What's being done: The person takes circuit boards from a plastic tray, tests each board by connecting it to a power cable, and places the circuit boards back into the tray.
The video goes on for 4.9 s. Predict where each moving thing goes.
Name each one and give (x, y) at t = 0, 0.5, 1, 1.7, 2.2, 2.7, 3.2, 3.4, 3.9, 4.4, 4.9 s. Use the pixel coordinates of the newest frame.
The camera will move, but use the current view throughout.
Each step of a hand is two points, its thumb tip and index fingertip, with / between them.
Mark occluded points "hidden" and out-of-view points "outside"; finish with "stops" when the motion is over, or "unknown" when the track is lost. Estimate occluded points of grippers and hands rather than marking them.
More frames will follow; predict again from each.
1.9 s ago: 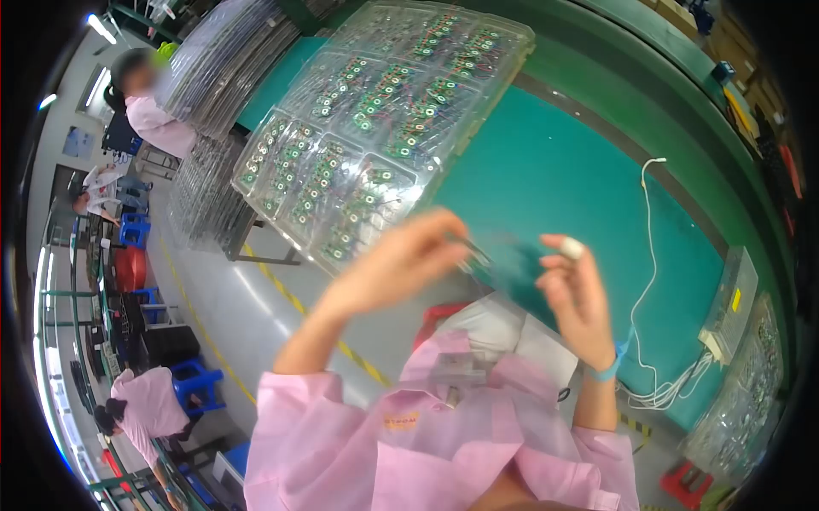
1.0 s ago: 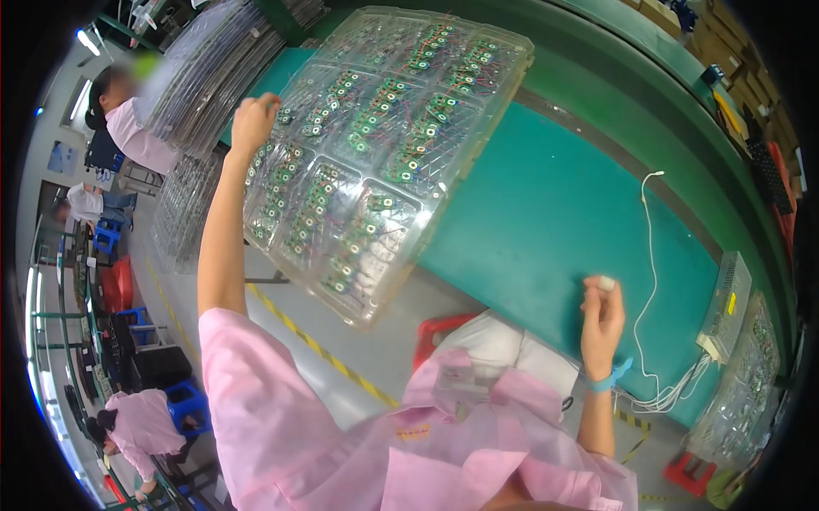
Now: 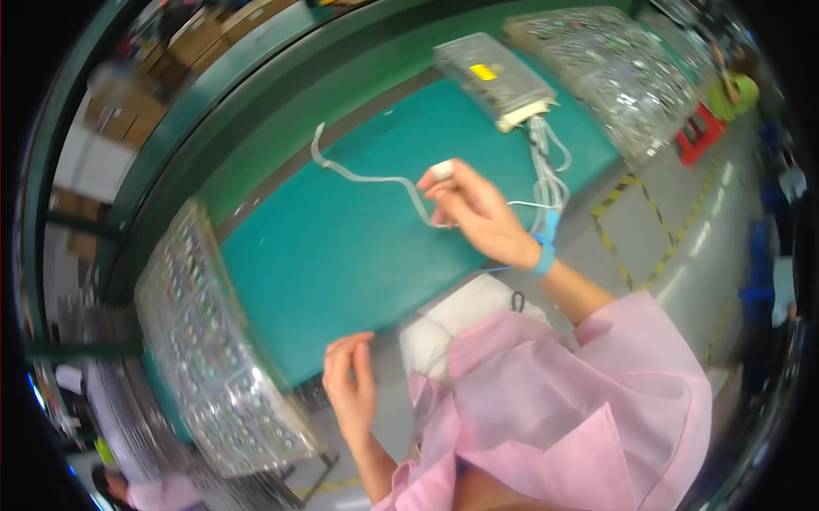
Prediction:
white power cable: (407, 183) (407, 183) (407, 183) (407, 183) (407, 183) (407, 183) (407, 183) (407, 183) (407, 183) (427, 227) (439, 228)
bunch of green circuit boards: hidden hidden (547, 31) (547, 31) (539, 29) (535, 27) (551, 15) (519, 1) (322, 228) stops
left hand: (365, 349)/(368, 339) (371, 281)/(373, 272) (356, 282)/(358, 275) (351, 283)/(353, 277) (353, 282)/(355, 276) (352, 282)/(355, 275) (354, 286)/(356, 274) (355, 283)/(356, 271) (324, 295)/(304, 283) (330, 284)/(313, 268) (337, 248)/(321, 230)
right hand: (442, 193)/(431, 185) (566, 165)/(551, 168) (596, 39)/(589, 37) (548, 15)/(564, 21) (522, 25)/(537, 29) (522, 33)/(529, 36) (539, 1)/(539, 8) outside (301, 202)/(299, 203) (344, 200)/(351, 190) (370, 157)/(378, 160)

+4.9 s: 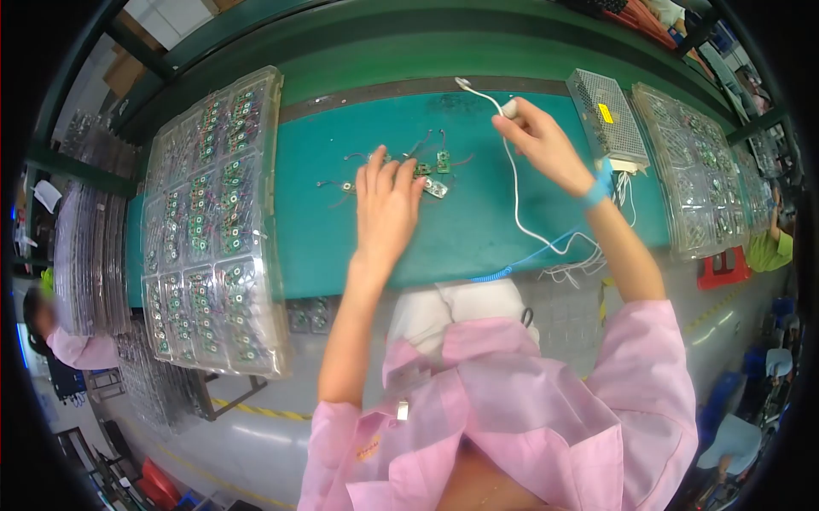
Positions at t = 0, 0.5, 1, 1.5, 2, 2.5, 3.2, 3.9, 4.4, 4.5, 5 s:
white power cable: (517, 217) (427, 299) (436, 273) (439, 278) (430, 284) (437, 287) (520, 280) (511, 277) (412, 294) (425, 289) (424, 289)
small green wired circuit board: (349, 188) (349, 188) (349, 188) (349, 188) (348, 188) (369, 230) (403, 247) (399, 252) (346, 236) (346, 234) (355, 232)
left hand: (415, 184)/(412, 159) (362, 228)/(403, 238) (322, 249)/(347, 248) (325, 248)/(347, 250) (327, 251)/(348, 253) (360, 265)/(366, 253) (393, 277)/(392, 265) (390, 277)/(392, 268) (343, 252)/(355, 252) (339, 250)/(353, 252) (349, 248)/(359, 249)
right hand: (502, 123)/(504, 130) (442, 295)/(442, 287) (529, 326)/(528, 297) (568, 410)/(582, 396) (353, 183)/(352, 168) (381, 227)/(374, 234) (416, 250)/(398, 249) (409, 249)/(389, 256) (448, 307)/(430, 301) (474, 373)/(444, 366) (443, 430)/(444, 419)

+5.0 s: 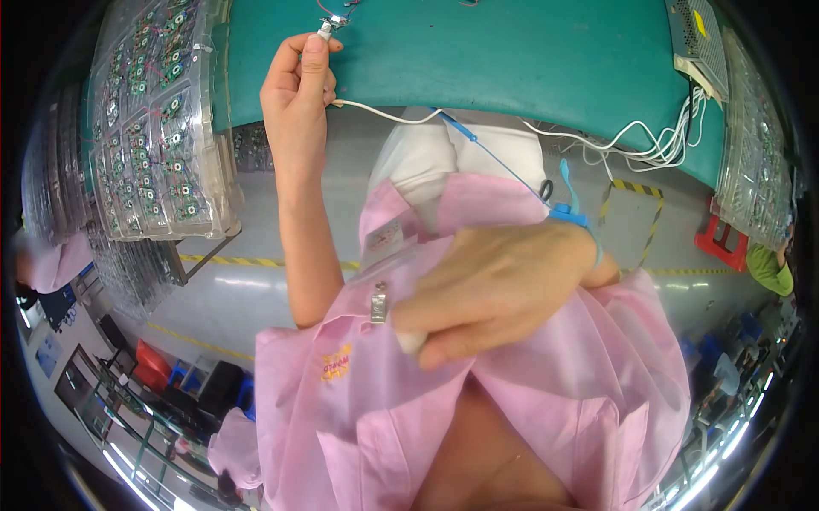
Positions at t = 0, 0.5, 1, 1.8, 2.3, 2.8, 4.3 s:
white power cable: (429, 118) (428, 117) (432, 117) (422, 121) (407, 124) (395, 118) (471, 199)
small green wired circuit board: (334, 20) (334, 20) (334, 21) (329, 19) (325, 18) (322, 34) (396, 67)
left hand: (319, 42)/(338, 46) (318, 41)/(338, 49) (318, 40)/(339, 47) (332, 41)/(347, 49) (316, 53)/(336, 53) (297, 62)/(318, 54) (343, 87)/(371, 114)
right hand: (434, 356)/(437, 336) (497, 208)/(505, 215) (530, 185)/(529, 188) (394, 133)/(403, 127) (372, 136)/(359, 123) (387, 47)/(364, 56) (424, 32)/(441, 121)

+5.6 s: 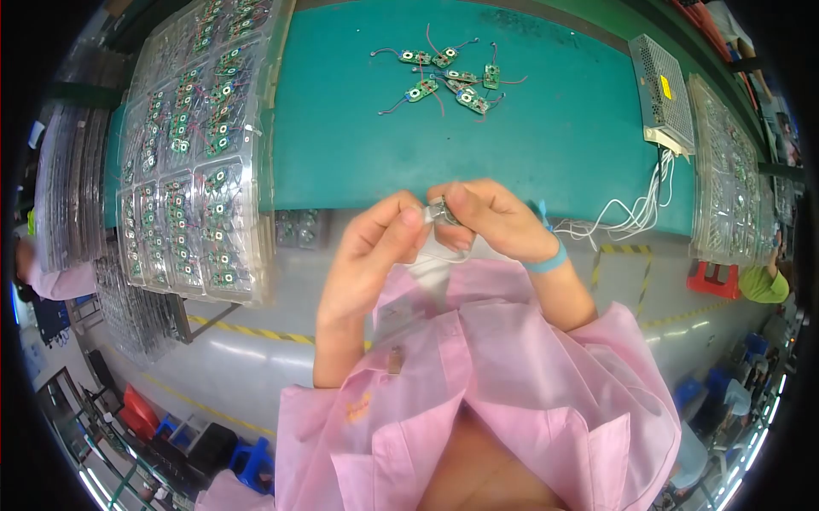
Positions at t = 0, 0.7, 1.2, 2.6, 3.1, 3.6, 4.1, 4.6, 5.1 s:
white power cable: (450, 262) (433, 251) (417, 280) (437, 222) (442, 243) (458, 268) (458, 269) (446, 259) (424, 268)
small green wired circuit board: (443, 211) (412, 184) (383, 203) (294, 152) stops
small green wired circuit board: (421, 91) (421, 91) (421, 91) (438, 104) (445, 165) (455, 206) (436, 217) (424, 207) (398, 219)
left hand: (411, 212)/(416, 238) (374, 194)/(387, 212) (342, 219)/(360, 232) (310, 181)/(331, 195) (382, 185)/(397, 206) (426, 213)/(441, 221) (423, 226)/(432, 237) (391, 212)/(404, 220) (383, 218)/(395, 229)
right hand: (444, 192)/(445, 233) (413, 147)/(416, 201) (372, 182)/(387, 232) (442, 107)/(426, 95) (455, 158)/(433, 149) (461, 196)/(440, 193) (450, 207)/(430, 205) (451, 167)/(440, 190) (404, 218)/(426, 256)

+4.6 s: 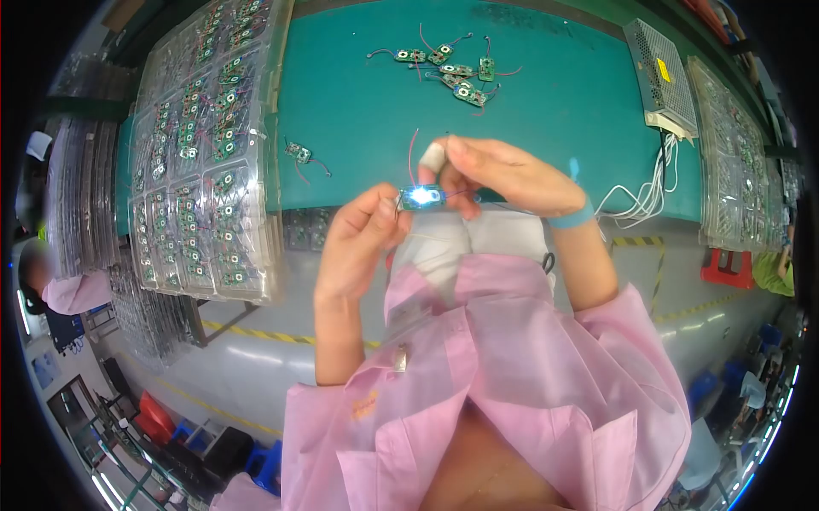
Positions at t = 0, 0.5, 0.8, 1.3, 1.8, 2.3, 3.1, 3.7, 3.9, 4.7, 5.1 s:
white power cable: (445, 248) (425, 258) (397, 268) (419, 232) (426, 215) (440, 215) (464, 227) (452, 251) (447, 253) (442, 257) (435, 245)
small green wired circuit board: (421, 197) (400, 211) (388, 216) (323, 123) (310, 123) stops
small green wired circuit board: (471, 95) (471, 95) (471, 95) (471, 95) (479, 112) (480, 115) (533, 116) (455, 201) (452, 207) (427, 216) (414, 208)
left hand: (389, 204)/(402, 211) (382, 211)/(395, 221) (357, 218)/(373, 230) (312, 194)/(323, 199) (338, 166)/(341, 172) (375, 187)/(382, 194) (396, 179)/(416, 193) (428, 200)/(440, 218) (425, 205)/(435, 223) (412, 221)/(417, 241) (381, 215)/(396, 226)
right hand: (444, 156)/(435, 179) (401, 208)/(425, 245) (387, 204)/(407, 245) (338, 138)/(329, 117) (493, 98)/(494, 79) (478, 122)/(505, 115) (547, 112)/(537, 108) (465, 190)/(451, 185) (460, 195)/(446, 190) (431, 216)/(429, 222) (414, 180)/(416, 204)

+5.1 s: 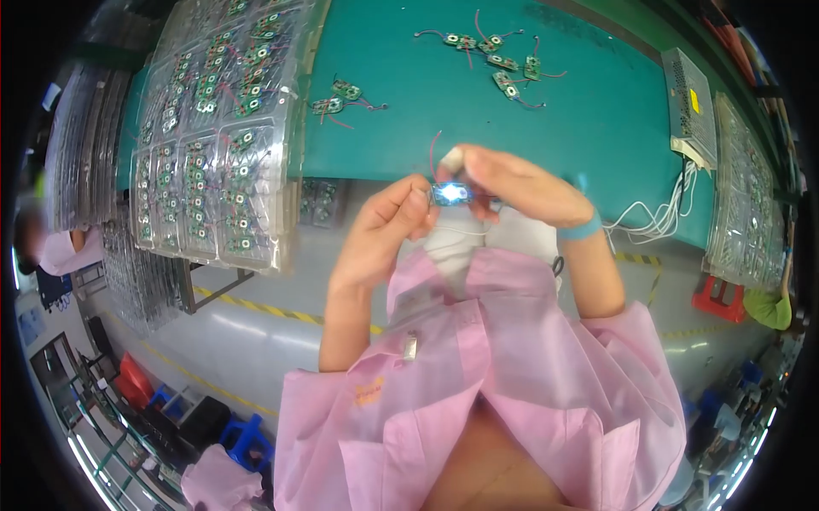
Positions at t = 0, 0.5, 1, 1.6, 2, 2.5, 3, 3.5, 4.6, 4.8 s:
white power cable: (473, 234) (466, 245) (457, 239) (466, 228) (482, 222) (496, 230) (495, 226) (492, 243) (479, 251) (488, 236)
small green wired circuit board: (450, 193) (422, 195) (504, 52) (369, 57) stops
small green wired circuit board: (505, 84) (505, 84) (505, 84) (505, 84) (505, 96) (519, 112) (484, 181) (487, 201) (465, 219) (461, 187)
left hand: (422, 195)/(434, 208) (400, 196)/(426, 203) (358, 199)/(372, 224) (375, 191)/(382, 218) (390, 187)/(399, 214) (428, 176)/(441, 202) (453, 182)/(471, 205) (463, 196)/(470, 219) (457, 205)/(459, 225) (447, 195)/(456, 212)
right hand: (461, 164)/(459, 189) (424, 188)/(440, 228) (517, 64)/(508, 97) (516, 87)/(522, 73) (511, 95)/(521, 83) (525, 126)/(524, 117) (508, 184)/(485, 170) (499, 199)/(479, 193) (477, 214)/(464, 206) (480, 174)/(464, 174)

